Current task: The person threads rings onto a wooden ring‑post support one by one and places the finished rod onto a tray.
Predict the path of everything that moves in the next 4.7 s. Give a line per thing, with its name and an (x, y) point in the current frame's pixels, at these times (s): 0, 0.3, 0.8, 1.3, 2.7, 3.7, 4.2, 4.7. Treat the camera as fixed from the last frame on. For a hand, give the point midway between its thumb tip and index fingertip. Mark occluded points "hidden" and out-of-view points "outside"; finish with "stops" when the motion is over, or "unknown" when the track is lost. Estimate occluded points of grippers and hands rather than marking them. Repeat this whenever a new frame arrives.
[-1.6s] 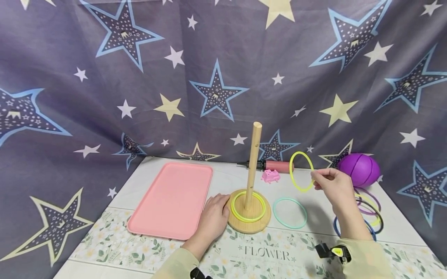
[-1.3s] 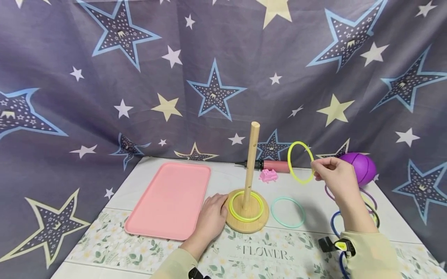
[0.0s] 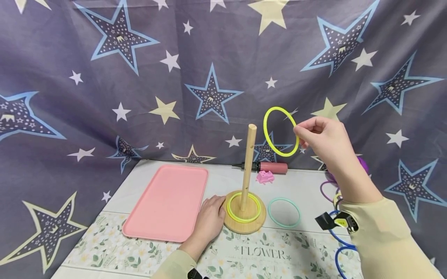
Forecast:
yellow plastic ring: (281, 132) (274, 130) (258, 136) (250, 147) (248, 187) (245, 201) (244, 204) (243, 205)
right hand: (290, 131) (282, 128) (267, 133) (260, 144) (257, 182) (254, 194) (254, 197) (253, 198)

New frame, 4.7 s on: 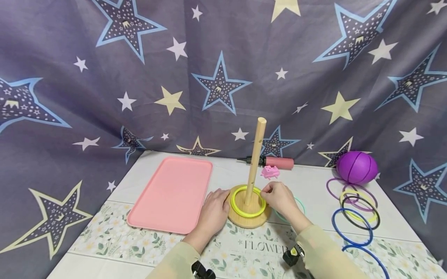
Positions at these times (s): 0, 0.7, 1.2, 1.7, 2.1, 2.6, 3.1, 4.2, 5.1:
right hand: (259, 194) (258, 194) (256, 194) (262, 191) (276, 187) (293, 186) (298, 188) (298, 196) (295, 199)

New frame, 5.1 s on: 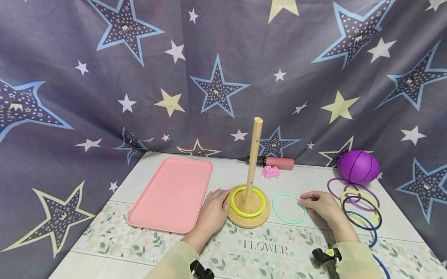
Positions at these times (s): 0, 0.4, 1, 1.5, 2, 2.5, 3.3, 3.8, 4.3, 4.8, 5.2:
mint green plastic ring: (289, 208) (289, 208) (289, 209) (290, 209) (290, 210) (292, 210) (294, 209) (296, 206) (300, 195) (300, 187) (301, 182)
right hand: (294, 199) (294, 199) (295, 201) (295, 201) (295, 201) (296, 201) (297, 199) (299, 197) (301, 188) (300, 180) (301, 175)

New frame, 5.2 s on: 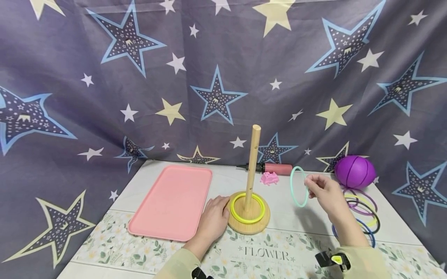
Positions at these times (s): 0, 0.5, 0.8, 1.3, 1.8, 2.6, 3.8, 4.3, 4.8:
mint green plastic ring: (300, 187) (304, 172) (303, 164) (295, 151) (282, 144) (260, 138) (252, 155) (253, 165) (250, 180)
right hand: (300, 180) (304, 164) (304, 156) (297, 144) (285, 137) (269, 131) (264, 150) (262, 159) (259, 174)

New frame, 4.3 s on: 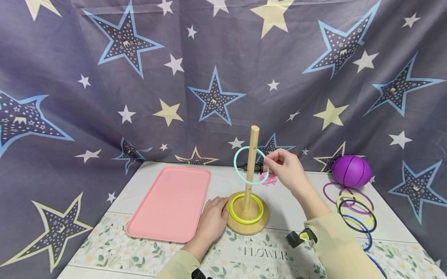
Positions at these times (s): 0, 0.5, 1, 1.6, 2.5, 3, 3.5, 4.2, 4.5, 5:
mint green plastic ring: (251, 165) (249, 181) (248, 190) (247, 200) (247, 206) stops
right hand: (261, 160) (257, 174) (257, 186) (257, 194) (257, 200) (258, 201) (255, 200) (255, 200) (255, 199) (262, 196)

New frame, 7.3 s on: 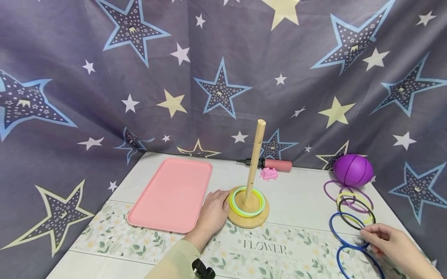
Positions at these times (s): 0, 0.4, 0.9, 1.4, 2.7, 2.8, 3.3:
blue plastic ring: (360, 265) (360, 265) (360, 265) (360, 263) (360, 259) (360, 258) (351, 251)
right hand: (353, 230) (357, 244) (357, 252) (356, 254) unknown

